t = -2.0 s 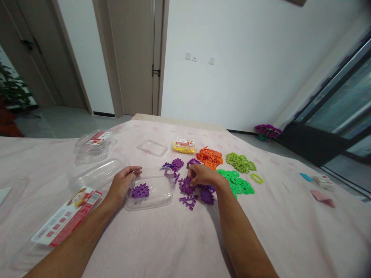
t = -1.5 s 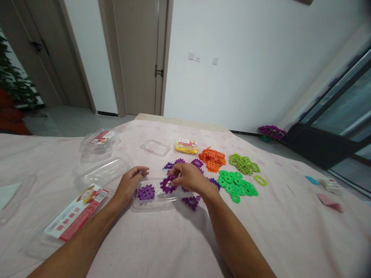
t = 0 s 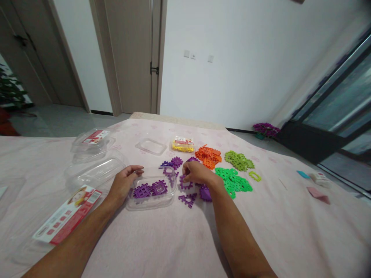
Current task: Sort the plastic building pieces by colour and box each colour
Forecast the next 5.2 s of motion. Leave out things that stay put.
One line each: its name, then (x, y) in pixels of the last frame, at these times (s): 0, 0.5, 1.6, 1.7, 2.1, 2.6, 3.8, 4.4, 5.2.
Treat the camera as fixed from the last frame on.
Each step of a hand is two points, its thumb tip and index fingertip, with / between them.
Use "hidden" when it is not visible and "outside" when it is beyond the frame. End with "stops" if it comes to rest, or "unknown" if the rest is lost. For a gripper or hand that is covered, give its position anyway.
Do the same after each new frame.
purple square frame piece: (185, 183) (185, 200) (149, 181) (147, 183) (143, 188) (138, 187) stops
purple triangle piece: (188, 199) (189, 205) (149, 183) (147, 185) (143, 190) (138, 188) stops
purple open frame piece: (170, 172) (170, 172) hidden hidden hidden (171, 172) (174, 177) (167, 171) (158, 185)
right hand: (186, 183)/(184, 176) (189, 206)/(183, 198) (152, 180)/(152, 174) (149, 184)/(149, 175) (149, 188)/(145, 184) (177, 167)/(178, 169) (176, 184)/(178, 178) (167, 173)/(168, 170) (165, 178)/(159, 178)

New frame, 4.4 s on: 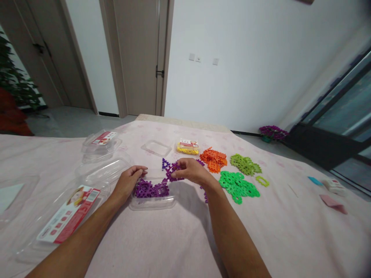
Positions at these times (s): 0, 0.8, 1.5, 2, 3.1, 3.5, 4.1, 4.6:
purple open frame piece: (173, 173) (164, 187) stops
purple gear piece: (181, 164) (181, 164) (178, 164) (180, 160) (145, 186) stops
dark violet triangle piece: (165, 164) (165, 164) (165, 164) (165, 164) (165, 164) (163, 164) (161, 167) (159, 171)
left hand: (145, 170)/(146, 169) (145, 170)/(147, 169) (145, 170)/(146, 170) (144, 170)/(146, 170) (145, 170)/(147, 170) (150, 178)/(149, 170) (147, 179)/(150, 171) (144, 182)/(150, 171)
right hand: (172, 175)/(173, 173) (170, 181)/(165, 180) (177, 170)/(178, 161) (178, 159)/(178, 156) (154, 177)/(150, 172) (167, 161)/(168, 162) unknown

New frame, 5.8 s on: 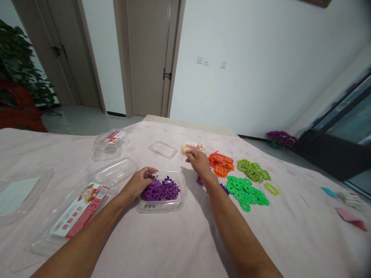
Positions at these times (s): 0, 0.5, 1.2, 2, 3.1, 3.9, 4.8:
purple square piece: (203, 168) (203, 168) (198, 169) (193, 170) (155, 190) (157, 187) hidden
purple ring piece: (203, 177) (203, 177) (203, 177) (203, 177) (190, 177) (192, 166) (174, 188)
left hand: (152, 182)/(157, 172) (155, 174)/(156, 172) (155, 172)/(156, 171) (158, 175)/(158, 170) (159, 187)/(161, 172) (162, 195)/(164, 179) (170, 197)/(174, 195)
right hand: (188, 157)/(187, 151) (205, 166)/(204, 162) unknown

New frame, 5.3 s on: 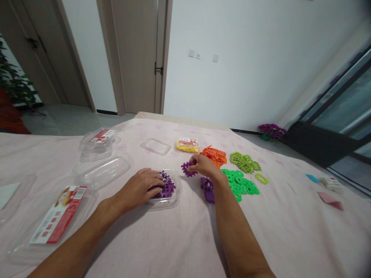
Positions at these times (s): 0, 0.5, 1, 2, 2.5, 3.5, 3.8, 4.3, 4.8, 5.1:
purple gear piece: (189, 168) (167, 180) (164, 182) (164, 182) (164, 182) (164, 182) (164, 182) (164, 182) hidden hidden
dark violet solid piece: hidden (219, 184) (219, 184) (214, 182) (187, 162) (144, 176) stops
purple open frame piece: (206, 182) (206, 182) (206, 182) (206, 182) (206, 182) (206, 182) (202, 182) (179, 168) (152, 181) (148, 186)
left hand: (162, 190)/(168, 187) (159, 183)/(162, 184) (154, 172)/(156, 174) (167, 195)/(166, 190) (140, 162)/(146, 161) (152, 177)/(152, 168) (151, 172)/(152, 167) (148, 167)/(151, 166) (146, 165)/(152, 166) (153, 173)/(153, 167)
right hand: (190, 170)/(191, 167) (170, 173)/(172, 173) (171, 174)/(170, 171) (216, 190)/(209, 177) (184, 165)/(186, 158) (205, 178)/(202, 166) (206, 186)/(203, 178) (183, 165)/(184, 167) (162, 174)/(158, 172) (159, 182)/(150, 183)

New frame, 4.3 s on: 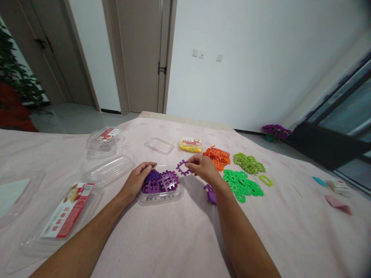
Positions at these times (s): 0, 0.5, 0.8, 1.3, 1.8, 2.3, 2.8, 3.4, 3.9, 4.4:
purple open frame piece: (184, 168) (157, 180) (153, 185) hidden hidden hidden hidden hidden hidden hidden
purple triangle piece: (209, 188) (209, 188) (209, 188) (209, 188) (211, 187) (202, 175) (165, 166) (163, 174) hidden hidden
left hand: (153, 166)/(156, 165) (151, 164)/(157, 165) (158, 172)/(158, 166) (166, 179)/(171, 170) (170, 191)/(179, 176) (164, 177)/(168, 169) (143, 169)/(150, 170) (154, 175)/(158, 175) (155, 175)/(157, 173) (162, 183)/(168, 175)
right hand: (188, 165)/(189, 167) (166, 173)/(162, 171) (163, 182)/(155, 182) (201, 170)/(197, 163) (214, 198)/(207, 182) (204, 175)/(206, 175) (170, 167)/(167, 165) (168, 178)/(166, 177) (180, 169)/(178, 168) (205, 200)/(202, 187)

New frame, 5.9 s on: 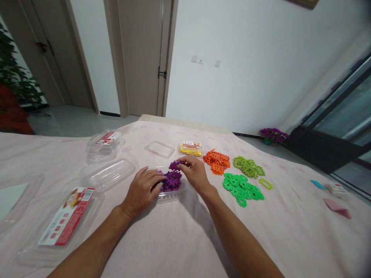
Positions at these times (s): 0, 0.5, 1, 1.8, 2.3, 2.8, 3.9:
clear lid with red and white label: (66, 218) (66, 218) (66, 218) (66, 218) (74, 207) (166, 183) (164, 178)
solid purple square piece: (174, 166) (172, 176) (172, 176) (172, 176) (172, 176) hidden hidden
left hand: (161, 183)/(166, 179) (158, 181)/(162, 173) (161, 191)/(167, 179) (146, 196)/(153, 179) (91, 204)/(77, 182) (162, 196)/(176, 166) (148, 171)/(148, 164)
right hand: (180, 165)/(177, 164) (181, 172)/(175, 166) (166, 194)/(168, 174) (175, 184)/(175, 169) (193, 185)/(192, 174) (195, 186)/(193, 175) (182, 171)/(179, 165)

